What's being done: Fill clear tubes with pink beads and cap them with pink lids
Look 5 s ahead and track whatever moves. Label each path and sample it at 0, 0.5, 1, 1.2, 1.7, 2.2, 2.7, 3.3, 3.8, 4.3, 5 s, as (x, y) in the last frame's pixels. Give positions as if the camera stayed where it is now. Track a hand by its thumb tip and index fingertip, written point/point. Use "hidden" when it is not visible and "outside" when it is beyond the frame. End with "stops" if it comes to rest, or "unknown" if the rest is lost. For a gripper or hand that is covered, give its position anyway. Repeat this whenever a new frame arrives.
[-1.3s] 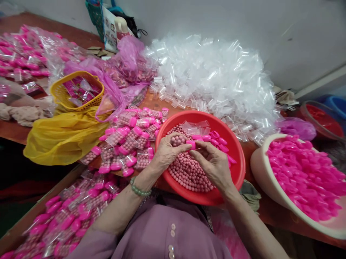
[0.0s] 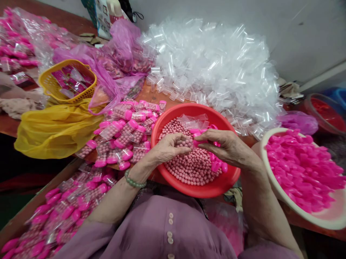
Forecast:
clear plastic tube: (185, 142) (185, 141) (184, 139) (184, 139) (183, 141) (182, 141) (182, 141) (181, 143) (178, 145) (183, 149) (111, 118)
pink plastic lid: (197, 136) (196, 135) (202, 133) (192, 131) (186, 132) (185, 133) (185, 135) (183, 132) (180, 133) (155, 125) (122, 114)
left hand: (196, 151)/(192, 146) (195, 148)/(189, 142) (193, 146)/(189, 140) (192, 147)/(190, 139) (193, 148)/(194, 143) (192, 145)/(190, 144) (191, 144)/(194, 141) (189, 139)/(191, 140) (179, 119)/(191, 137) (190, 127)/(190, 139) (117, 108)/(120, 115)
right hand: (200, 146)/(195, 143) (199, 137)/(195, 131) (204, 138)/(201, 132) (194, 132)/(193, 126) (187, 133)/(187, 131) (186, 136)/(186, 137) (188, 137)/(187, 137) (177, 146)/(182, 124) (174, 149)/(177, 126) (179, 152)/(182, 129) (182, 147)/(180, 133)

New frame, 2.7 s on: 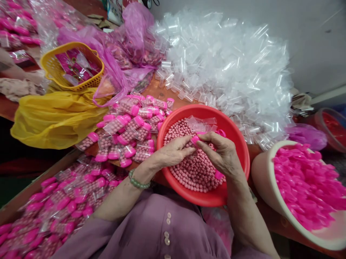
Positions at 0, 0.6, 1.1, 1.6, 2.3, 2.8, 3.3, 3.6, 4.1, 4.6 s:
clear plastic tube: (191, 146) (192, 149) (187, 149) (193, 155) (118, 113) hidden hidden hidden hidden hidden
pink plastic lid: (195, 140) (194, 137) (190, 138) (164, 126) (130, 110) hidden hidden hidden hidden hidden
clear plastic tube: hidden hidden hidden hidden hidden hidden (192, 124) (182, 140) (186, 143) (192, 140)
left hand: (201, 150)/(204, 147) (202, 147)/(202, 146) (192, 122)/(202, 143) (202, 131)/(200, 145) (126, 103)/(127, 110) (142, 114)/(135, 102) (180, 133)/(184, 126) (180, 134)/(183, 130) (184, 149)/(191, 131) (200, 149)/(197, 143)
right hand: (199, 142)/(197, 142) (185, 151)/(195, 129) (182, 153)/(189, 130) (187, 157)/(195, 134) (190, 151)/(189, 136) (205, 137)/(203, 131) (194, 133)/(192, 132) (186, 148)/(180, 149) (189, 153)/(182, 140) (200, 148)/(197, 135)

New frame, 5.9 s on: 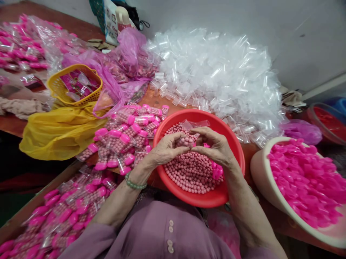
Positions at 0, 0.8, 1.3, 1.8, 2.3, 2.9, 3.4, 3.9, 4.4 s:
clear plastic tube: (187, 141) (186, 142) (178, 136) (175, 131) (175, 133) (180, 137) (183, 140) stops
pink plastic lid: hidden hidden (192, 137) (187, 140) (185, 137) (198, 130) (188, 133) (193, 135) (184, 130)
left hand: (193, 149)/(192, 143) (193, 151)/(191, 145) (191, 144)/(186, 138) (187, 135)/(178, 134) (189, 136)/(184, 134) (177, 118)/(188, 136) (191, 145)/(191, 143) (190, 141)/(188, 140) (190, 142)/(193, 136)
right hand: (191, 149)/(190, 131) (199, 145)/(198, 145) (192, 140)/(188, 137) (191, 144)/(194, 133) (184, 142)/(178, 134) (198, 130)/(197, 128) (189, 133)/(186, 131) (194, 134)/(191, 132) (185, 129)/(184, 126)

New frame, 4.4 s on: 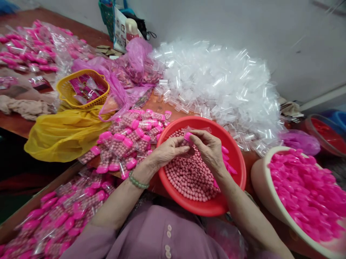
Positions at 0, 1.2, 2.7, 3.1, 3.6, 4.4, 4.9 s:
clear plastic tube: (187, 146) (185, 149) (135, 121) hidden hidden hidden hidden
pink plastic lid: (188, 137) (185, 138) (141, 130) hidden hidden hidden hidden
clear plastic tube: hidden hidden (200, 136) (199, 136) (191, 146) (186, 149) (188, 149)
left hand: (194, 149)/(197, 143) (192, 146)/(191, 148) (139, 120)/(140, 115) (184, 144)/(184, 142) (178, 149)/(179, 148) (188, 142)/(190, 141) (191, 153)/(192, 145)
right hand: (189, 136)/(188, 133) (179, 153)/(183, 133) (203, 142)/(201, 134) (205, 140)/(200, 136) (195, 147)/(194, 150) (180, 161)/(179, 153) (187, 156)/(185, 155)

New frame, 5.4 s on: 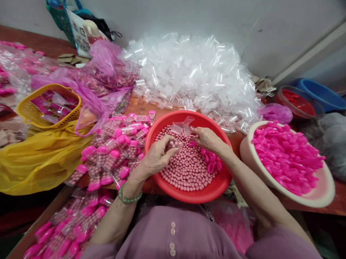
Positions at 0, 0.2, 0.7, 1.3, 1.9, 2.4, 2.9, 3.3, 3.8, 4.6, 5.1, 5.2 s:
clear plastic tube: (174, 146) (174, 145) (173, 145) (172, 143) (171, 139) (169, 142) (166, 143) (167, 141) (168, 140) (162, 137) (166, 137) (166, 138)
pink plastic lid: hidden hidden (189, 135) (182, 132) (184, 127) (181, 130) (178, 134) (186, 127) (181, 130) (174, 137) (176, 132) (176, 133)
left hand: (179, 148)/(177, 145) (180, 149)/(178, 144) (175, 147)/(176, 140) (177, 146)/(179, 140) (173, 140)/(177, 137) (163, 128)/(179, 137) (164, 131)/(175, 141) (162, 127)/(176, 135) (179, 145)/(175, 139) (173, 137)/(173, 138) (156, 120)/(176, 131) (158, 121)/(177, 132)
right hand: (194, 136)/(192, 136) (193, 140)/(191, 140) (187, 138)/(186, 137) (182, 134)/(178, 129) (181, 131)/(179, 124) (170, 153)/(163, 154) (175, 135)/(170, 131) (183, 128)/(183, 122) (176, 131)/(179, 125) (171, 143)/(170, 130) (177, 134)/(171, 128) (179, 133)/(171, 126)

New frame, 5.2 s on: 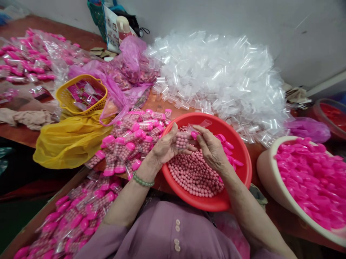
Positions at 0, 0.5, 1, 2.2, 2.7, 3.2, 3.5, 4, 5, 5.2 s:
clear plastic tube: (183, 139) (184, 141) (184, 141) (185, 146) (185, 146) (186, 148) (184, 147) (182, 147) (163, 146) hidden
pink plastic lid: (194, 135) (199, 136) (205, 129) (189, 139) (190, 139) (186, 136) (184, 136) (182, 135) (165, 137) hidden
left hand: (178, 121)/(195, 135) (192, 145)/(195, 141) (190, 142)/(194, 136) (195, 148)/(191, 151) (195, 149)/(188, 154) (193, 145)/(189, 149) (190, 144)/(188, 150) (186, 140)/(187, 147) (160, 130)/(166, 140) unknown
right hand: (197, 136)/(189, 128) (197, 137)/(194, 133) (202, 132)/(201, 125) (190, 141)/(188, 139) (191, 140)/(188, 138) (178, 155)/(185, 129) (179, 151)/(183, 128) (178, 150)/(180, 128) (174, 152)/(172, 134) (192, 141)/(190, 132)

